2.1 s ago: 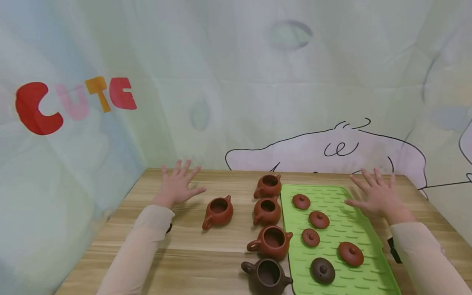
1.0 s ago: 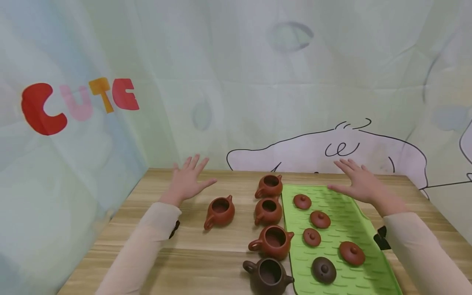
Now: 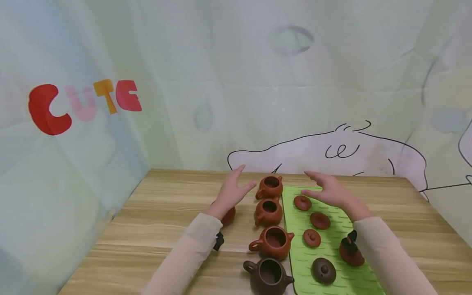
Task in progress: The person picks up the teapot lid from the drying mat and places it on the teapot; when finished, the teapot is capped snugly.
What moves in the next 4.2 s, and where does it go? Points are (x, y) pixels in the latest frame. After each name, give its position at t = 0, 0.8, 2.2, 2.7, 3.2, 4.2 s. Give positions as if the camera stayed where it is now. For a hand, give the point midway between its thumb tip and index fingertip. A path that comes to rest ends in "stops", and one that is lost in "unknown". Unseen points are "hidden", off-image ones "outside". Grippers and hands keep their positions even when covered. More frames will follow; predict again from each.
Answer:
small red clay teapot lid: (302, 202) (302, 202) (301, 202) (301, 203) (296, 190) (273, 179)
left hand: (241, 172) (251, 184) (253, 190) stops
right hand: (294, 180) (290, 192) (291, 199) (291, 199) (284, 187) (264, 176)

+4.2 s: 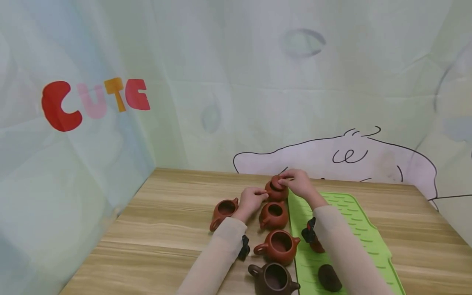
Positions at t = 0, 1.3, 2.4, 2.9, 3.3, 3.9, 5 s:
left hand: (259, 193) (259, 193) (231, 186) (214, 201) (208, 213) (208, 220) (208, 220)
right hand: (270, 178) (267, 181) (311, 183) (312, 203) (311, 212) (311, 217) (311, 219)

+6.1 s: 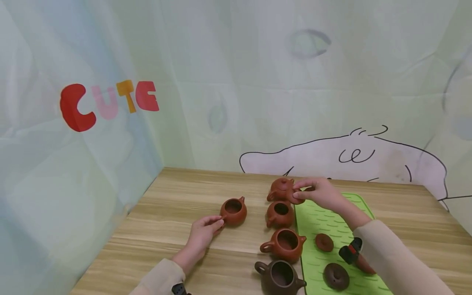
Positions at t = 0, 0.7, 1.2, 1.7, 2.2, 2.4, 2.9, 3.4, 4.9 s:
small red clay teapot lid: (296, 196) (263, 193) (246, 194) (236, 199) (233, 204) stops
left hand: (215, 218) (215, 218) (215, 218) (215, 218) (215, 218) (215, 218) (216, 218) (216, 219) (243, 208)
right hand: (283, 191) (253, 190) (236, 191) (225, 195) (222, 200) (221, 201) (222, 203) (221, 203) (305, 203)

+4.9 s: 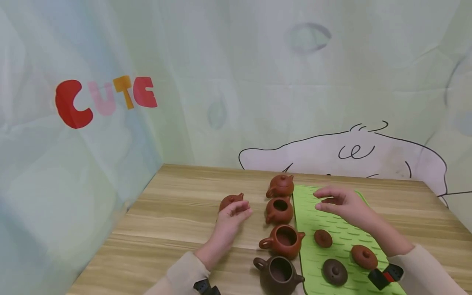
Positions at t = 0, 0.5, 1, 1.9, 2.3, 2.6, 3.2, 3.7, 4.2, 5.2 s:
small red clay teapot lid: (323, 238) (323, 238) (323, 238) (322, 238) (322, 232) (315, 218) (293, 202) (283, 201) (280, 204) (281, 205)
left hand: (242, 205) (258, 214) (262, 216) stops
right hand: (304, 200) (308, 221) (309, 231) (310, 235) (309, 228) (303, 215) (281, 200) (272, 198) (269, 201) (269, 201)

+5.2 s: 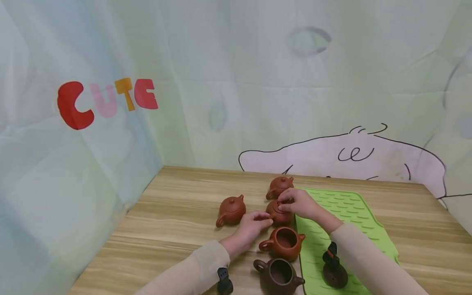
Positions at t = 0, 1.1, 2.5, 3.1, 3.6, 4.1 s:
dark brown teapot lid: (335, 276) (335, 276) (334, 274) (334, 274) (326, 265) (307, 263)
left hand: (263, 217) (254, 231) (257, 261) stops
right hand: (269, 202) (318, 224) (323, 268) (323, 269) (314, 259) (296, 257)

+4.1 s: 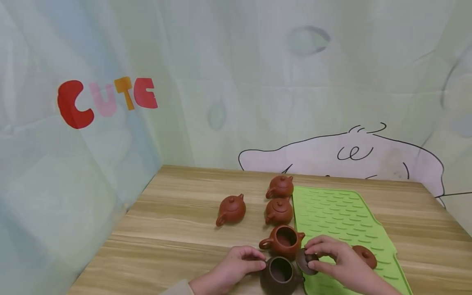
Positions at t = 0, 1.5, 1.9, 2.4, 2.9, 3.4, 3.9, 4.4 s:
dark brown teapot lid: (308, 261) (280, 268) stops
left hand: (257, 261) (257, 260) (257, 260) (255, 245) (254, 233) (258, 236) stops
right hand: (297, 255) (268, 266) (268, 265) (286, 251) (328, 242) (348, 246) (351, 250) (351, 252)

